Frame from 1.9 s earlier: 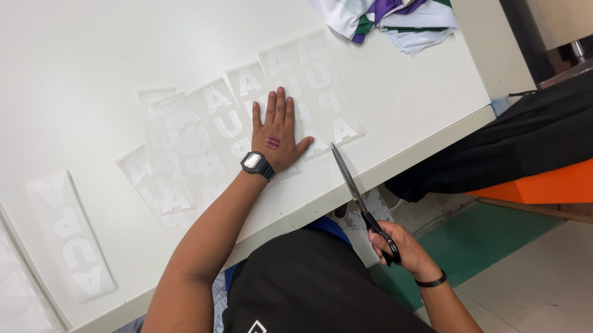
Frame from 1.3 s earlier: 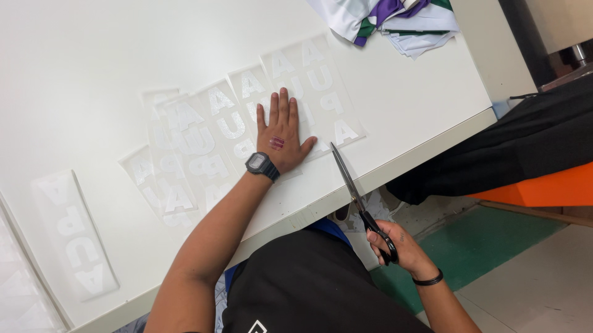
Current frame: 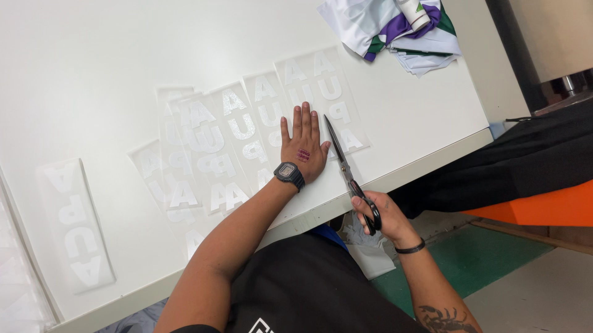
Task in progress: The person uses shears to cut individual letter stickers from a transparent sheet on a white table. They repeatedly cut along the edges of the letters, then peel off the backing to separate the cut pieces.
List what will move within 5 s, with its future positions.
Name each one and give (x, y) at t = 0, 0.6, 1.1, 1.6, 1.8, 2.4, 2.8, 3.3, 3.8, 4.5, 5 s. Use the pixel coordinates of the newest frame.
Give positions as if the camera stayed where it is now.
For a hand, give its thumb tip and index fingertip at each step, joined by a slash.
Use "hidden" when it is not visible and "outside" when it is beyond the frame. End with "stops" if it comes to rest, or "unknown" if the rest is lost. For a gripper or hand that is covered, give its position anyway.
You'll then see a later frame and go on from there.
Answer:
black-handled shears: (349, 176) (343, 149) (334, 121) (373, 133) (390, 189) (364, 218) (366, 214) (365, 213) (365, 213) (366, 209) (365, 198)
clear AUPA letter sticker strip: (335, 100) (339, 100) (339, 99) (336, 102) (334, 103) (314, 105) stops
clear AUPA letter sticker strip: (306, 109) (307, 109) (304, 107) (295, 114) (285, 114) stops
left hand: (328, 142)/(313, 110) (330, 141)/(314, 109) (330, 141)/(315, 107) (320, 148)/(306, 116) (347, 137)/(330, 98) (330, 146)/(312, 107) (332, 148)/(313, 111) (332, 147)/(314, 110) (332, 147)/(313, 109) (335, 148)/(320, 110) (336, 148)/(322, 109)
right hand: (353, 196)/(358, 212) (348, 167)/(352, 184) (331, 130)/(336, 151) (394, 164)/(376, 172) (405, 225)/(391, 229) (370, 247)/(371, 259) (372, 242)/(374, 255) (373, 240)/(375, 253) (370, 240)/(374, 254) (373, 236)/(376, 250) (372, 225)/(378, 238)

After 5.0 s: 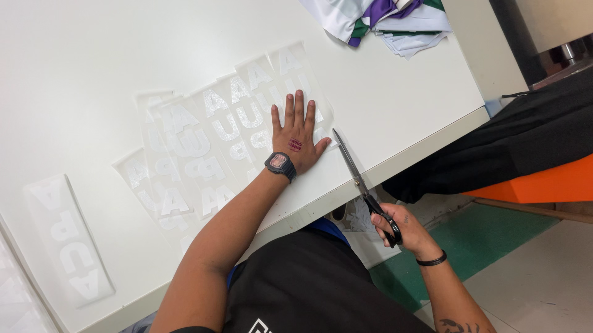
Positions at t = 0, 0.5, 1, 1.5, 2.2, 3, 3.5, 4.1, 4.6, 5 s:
black-handled shears: (362, 188) (362, 184) (360, 181) (354, 170) (349, 159) (340, 138) (334, 125) (322, 96) (398, 97) (433, 104)
clear AUPA letter sticker strip: (305, 96) (304, 97) (305, 96) (305, 97) (306, 97) (306, 97) (304, 98) (303, 98) (292, 105) (295, 106)
thin clear film offcut: hidden hidden hidden hidden hidden hidden hidden (323, 96) (323, 96) (333, 135)
left hand: (330, 139)/(311, 100) (328, 135)/(322, 103) (326, 134)/(321, 102) (327, 134)/(322, 102) (328, 134)/(316, 98) (328, 134)/(317, 98) (329, 135)/(317, 99) (329, 136)/(317, 100) (335, 130)/(315, 91) (352, 162)/(356, 158)
right hand: (371, 215)/(378, 226) (370, 212)/(377, 223) (366, 204)/(375, 218) (360, 193)/(368, 207) (358, 182)/(362, 196) (349, 157)/(353, 173) (341, 142)/(346, 160) (324, 104)/(329, 126) (419, 133)/(395, 140) (415, 127)/(404, 131)

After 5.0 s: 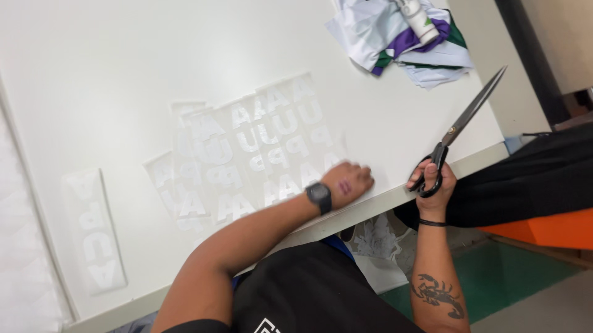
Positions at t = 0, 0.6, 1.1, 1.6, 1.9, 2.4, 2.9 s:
black-handled shears: (449, 136) (410, 114) (404, 123) (404, 123) (404, 123) (404, 123) hidden
clear AUPA letter sticker strip: (313, 127) (313, 127) (313, 127) (317, 124) (318, 123) (348, 128) (266, 135)
left hand: (365, 184)/(370, 181) outside (170, 206)/(156, 195) (185, 202)/(161, 193) (179, 199)/(156, 192) (283, 191)/(275, 173) (281, 157)/(270, 138)
right hand: (431, 156)/(420, 159) (412, 152)/(441, 156) (405, 130)/(408, 116) (327, 142)/(322, 118) (321, 110)/(309, 81) (320, 93)/(315, 79) (287, 92)/(285, 86)

